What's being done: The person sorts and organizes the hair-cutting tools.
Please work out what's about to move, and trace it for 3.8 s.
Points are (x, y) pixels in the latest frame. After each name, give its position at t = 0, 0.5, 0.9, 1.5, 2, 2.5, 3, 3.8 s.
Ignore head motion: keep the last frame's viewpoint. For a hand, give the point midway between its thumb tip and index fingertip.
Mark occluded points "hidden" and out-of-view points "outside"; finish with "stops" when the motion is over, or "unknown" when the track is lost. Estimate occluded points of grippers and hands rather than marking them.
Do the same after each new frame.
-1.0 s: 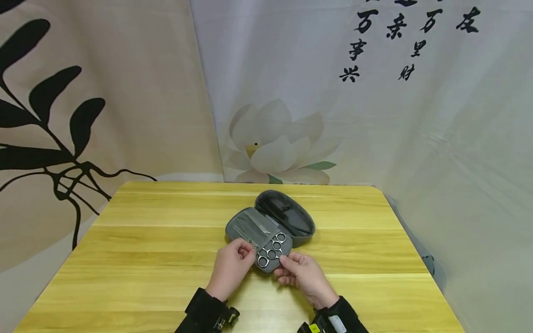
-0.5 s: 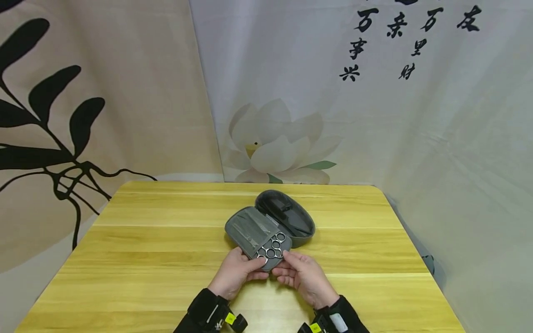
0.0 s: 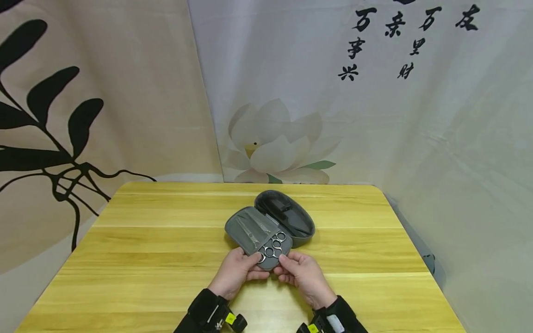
gray zippered tool case: (270, 229) (271, 229) (262, 226) (252, 225) (252, 223) (268, 227) stops
left hand: (259, 252) (258, 252) (234, 238) (218, 231) (218, 226) (250, 228) (275, 258) (250, 228)
right hand: (274, 259) (274, 259) (290, 247) (283, 251) (280, 253) (284, 247) stops

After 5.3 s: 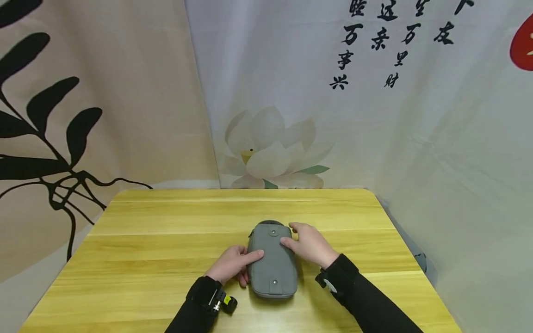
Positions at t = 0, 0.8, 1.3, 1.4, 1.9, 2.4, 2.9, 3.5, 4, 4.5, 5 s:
right hand: (281, 233) (247, 238) (241, 233) (241, 232) (247, 228) (246, 227) (246, 225) (245, 224) (249, 223) stops

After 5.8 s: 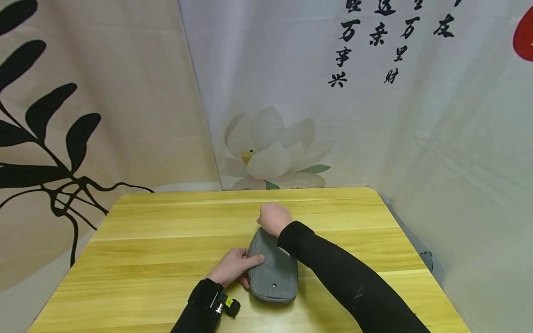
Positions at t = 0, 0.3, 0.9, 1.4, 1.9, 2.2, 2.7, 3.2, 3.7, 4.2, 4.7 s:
right hand: (258, 222) (258, 223) (260, 224) (261, 223) (269, 221) (285, 223) (283, 224) (285, 230) (290, 229) (294, 236) (297, 246)

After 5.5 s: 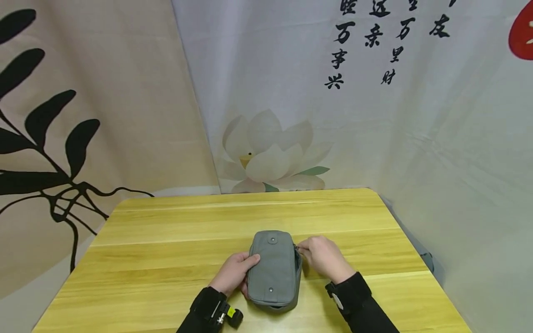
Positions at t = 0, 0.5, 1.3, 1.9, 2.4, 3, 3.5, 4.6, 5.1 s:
gray zippered tool case: (274, 270) (273, 270) (274, 270) (274, 267) (267, 264) stops
left hand: (259, 261) (258, 260) (258, 260) (253, 265) (245, 234) (244, 232) (243, 231) (242, 233) (252, 262)
right hand: (295, 251) (297, 259) (297, 268) (293, 255) (282, 245) (282, 244) (291, 257) (295, 282) (296, 280)

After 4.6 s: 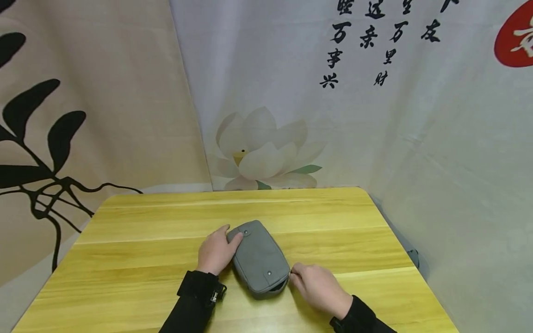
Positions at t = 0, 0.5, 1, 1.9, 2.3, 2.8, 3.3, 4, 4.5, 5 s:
left hand: (235, 231) (245, 260) (244, 260) unknown
right hand: (288, 279) (289, 277) (293, 284) (283, 297) (274, 302) (256, 308) (240, 302) (235, 310) (261, 290) (272, 282)

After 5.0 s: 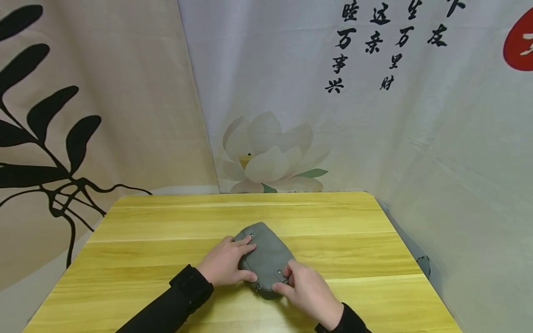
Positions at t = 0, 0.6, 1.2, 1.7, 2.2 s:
left hand: (254, 261) (256, 259) (254, 257) (250, 251) (244, 247)
right hand: (276, 284) (283, 267) (286, 259) (285, 260) (281, 273)

